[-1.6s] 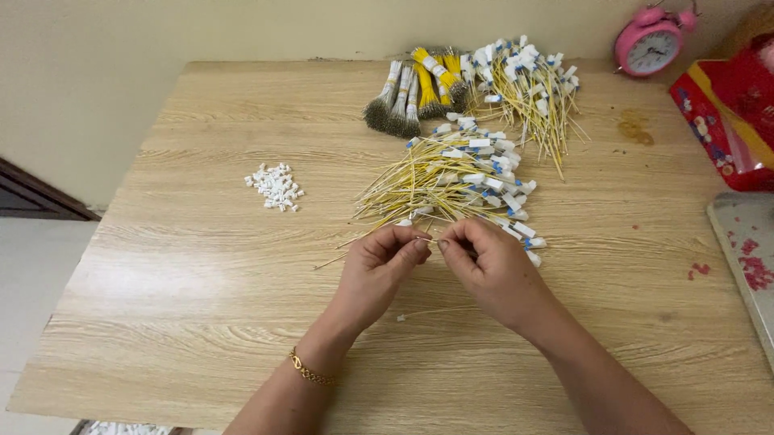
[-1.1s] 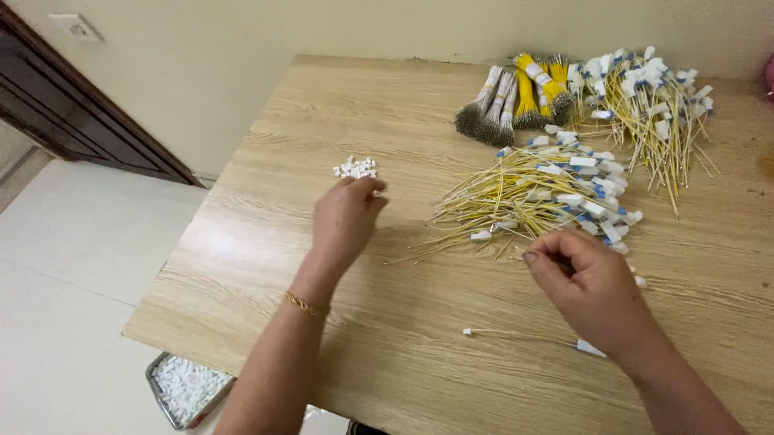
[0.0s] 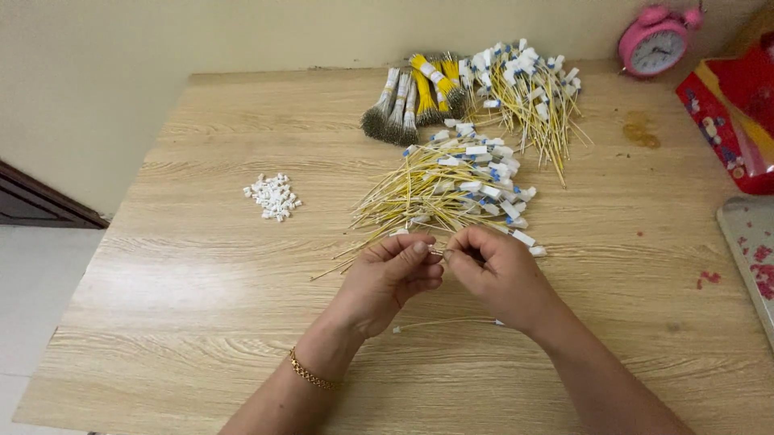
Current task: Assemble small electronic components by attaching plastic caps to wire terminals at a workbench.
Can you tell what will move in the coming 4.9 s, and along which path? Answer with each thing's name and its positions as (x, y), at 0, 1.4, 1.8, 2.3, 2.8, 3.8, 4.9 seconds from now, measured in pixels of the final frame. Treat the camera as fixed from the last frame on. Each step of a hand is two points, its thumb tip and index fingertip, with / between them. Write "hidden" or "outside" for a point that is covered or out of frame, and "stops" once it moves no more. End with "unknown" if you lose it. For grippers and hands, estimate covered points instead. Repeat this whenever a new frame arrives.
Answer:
yellow-white wire pair with connector: (484, 255) (485, 261) (485, 260) (484, 266) (484, 264) (483, 263) (452, 304)
yellow-white wire pair with connector: (357, 251) (357, 251) (357, 251) (357, 251) (357, 251) (357, 251) (372, 238)
small white plastic cap: (431, 248) (432, 256) (434, 253) (434, 261) (435, 261) (430, 259) (410, 301)
left hand: (416, 244)/(429, 240) (417, 252)/(429, 254) (416, 251)/(427, 252) (421, 259)/(428, 254) (425, 263)/(433, 258) (420, 260)/(423, 253) (381, 236)/(373, 235)
right hand: (452, 257)/(454, 262) (442, 264)/(446, 262) (444, 261)/(449, 255) (447, 265)/(449, 265) (447, 263)/(443, 262) (444, 260)/(444, 265) (406, 241)/(409, 226)

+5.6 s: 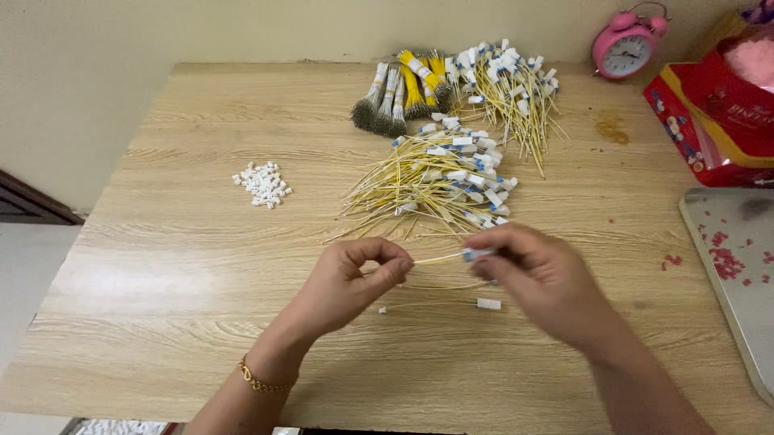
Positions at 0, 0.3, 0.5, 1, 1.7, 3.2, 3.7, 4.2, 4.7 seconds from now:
yellow-white wire pair with connector: (435, 259) (443, 256) (466, 258) (465, 261) (466, 261) (469, 260) (475, 268) (471, 277) (457, 293)
small white plastic cap: hidden hidden hidden hidden hidden (418, 264) (420, 265) (425, 279) (397, 289)
left hand: (406, 267)/(409, 269) (407, 266)/(409, 268) (419, 270)/(422, 267) (415, 266)/(422, 261) (415, 264)/(424, 260) (411, 267)/(419, 256) (411, 266)/(421, 259) (418, 279)/(425, 273) (391, 270)/(396, 260)
right hand: (484, 264)/(469, 247) (484, 253)/(481, 227) (433, 266)/(435, 257) (436, 263)/(433, 263) (435, 263)/(433, 260) (438, 266)/(438, 273) (439, 270)/(441, 278) (431, 281)/(439, 282) (519, 223)/(519, 215)

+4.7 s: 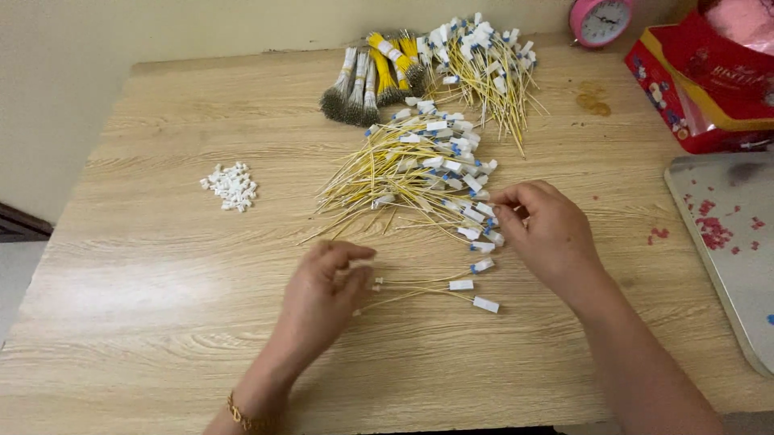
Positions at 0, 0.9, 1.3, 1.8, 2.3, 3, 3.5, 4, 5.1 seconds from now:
yellow-white wire pair with connector: hidden (453, 207) (453, 204) (466, 192) (500, 196) (469, 237) (461, 229) (450, 230) (456, 234)
left hand: (369, 269)/(374, 258) (406, 269)/(406, 260) (410, 274)/(412, 264) (413, 256)/(400, 217) (464, 232)/(465, 198) (483, 252)/(479, 220) (413, 245)/(410, 243) (401, 240)/(400, 234) (397, 237)/(400, 237)
right hand: (496, 210)/(497, 202) (496, 233)/(497, 220) (497, 222)/(495, 210) (512, 195)/(518, 180) (546, 188)/(544, 180) (510, 242)/(509, 225) (498, 234)/(497, 202) (418, 237)/(416, 226) (421, 241)/(420, 238)

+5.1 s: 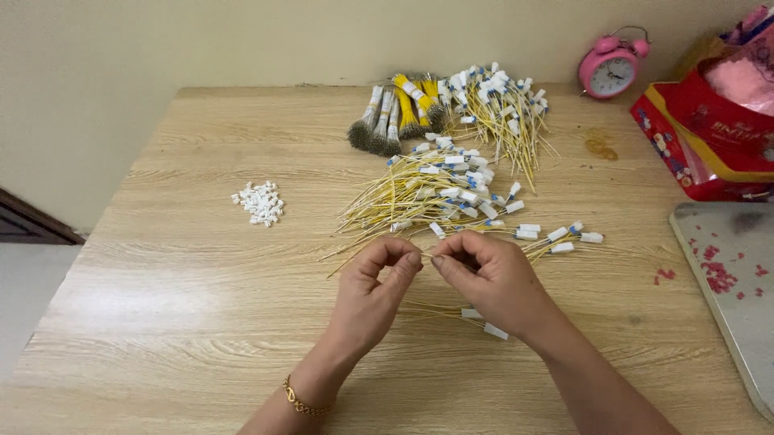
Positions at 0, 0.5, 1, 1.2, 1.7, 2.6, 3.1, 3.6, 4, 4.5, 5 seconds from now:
yellow-white wire pair with connector: (472, 259) (489, 242) (493, 246) (491, 251) (492, 251) (477, 256) (474, 255) (474, 256) (473, 259) (473, 263) (471, 265)
pile of small white plastic caps: (259, 202) (259, 202) (265, 214) (266, 250) (266, 241) stops
left hand: (416, 258)/(419, 258) (329, 209)/(324, 191) (289, 220)/(289, 200) (280, 245)/(283, 227) (295, 207)/(289, 208) (417, 247)/(424, 246) (421, 254)/(427, 253) (417, 250)/(425, 250) (413, 248)/(424, 245) (421, 257)/(428, 251) (416, 255)/(423, 251)
right hand: (438, 263)/(436, 261) (450, 247)/(447, 246) (454, 249)/(450, 246) (452, 253)/(449, 248) (454, 251)/(451, 250) (447, 256)/(447, 257) (442, 254)/(441, 256) (442, 256)/(441, 258) (443, 257)/(443, 260) (437, 263)/(441, 263) (435, 255)/(434, 261)

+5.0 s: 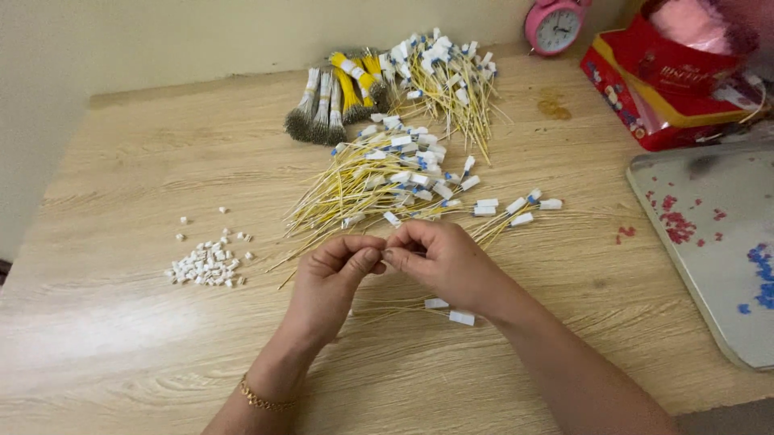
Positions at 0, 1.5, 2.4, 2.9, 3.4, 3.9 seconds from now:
yellow-white wire pair with connector: (429, 256) (403, 290) stops
yellow-white wire pair with connector: hidden (429, 230) (382, 198) (387, 201) (400, 192) (396, 201)
small white plastic cap: (383, 254) hidden (348, 304) stops
left hand: (371, 254)/(379, 247) (377, 253)/(380, 252) (330, 212)/(336, 204) (335, 206)/(342, 202) (232, 194)/(229, 184) (231, 198)/(223, 199)
right hand: (388, 253)/(389, 259) (489, 227)/(486, 201) (350, 204)/(349, 199) (354, 208)/(355, 199) (359, 201)/(363, 196) (353, 207)/(352, 210)

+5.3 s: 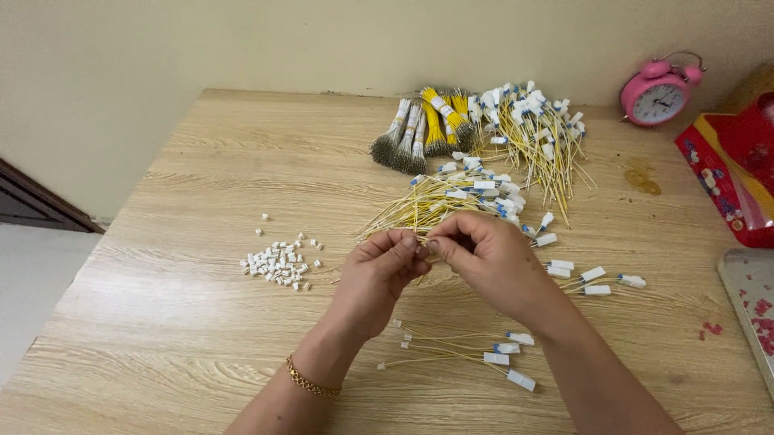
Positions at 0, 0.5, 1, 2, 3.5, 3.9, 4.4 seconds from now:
yellow-white wire pair with connector: (472, 248) (474, 249) (475, 251) (473, 261) (465, 327) stops
yellow-white wire pair with connector: hidden hidden hidden hidden (519, 290) (490, 266) (460, 257)
left hand: (407, 239)/(415, 241) (404, 237)/(418, 232) (408, 238)/(420, 234) (415, 251)/(423, 244) (495, 305)/(494, 300) (429, 267)/(429, 274) (413, 254)/(414, 255)
right hand: (435, 243)/(433, 243) (441, 247)/(441, 248) (442, 252)/(443, 252) (439, 253)/(441, 253) (530, 316)/(522, 295) (553, 280)/(560, 259) (425, 261)/(423, 248)

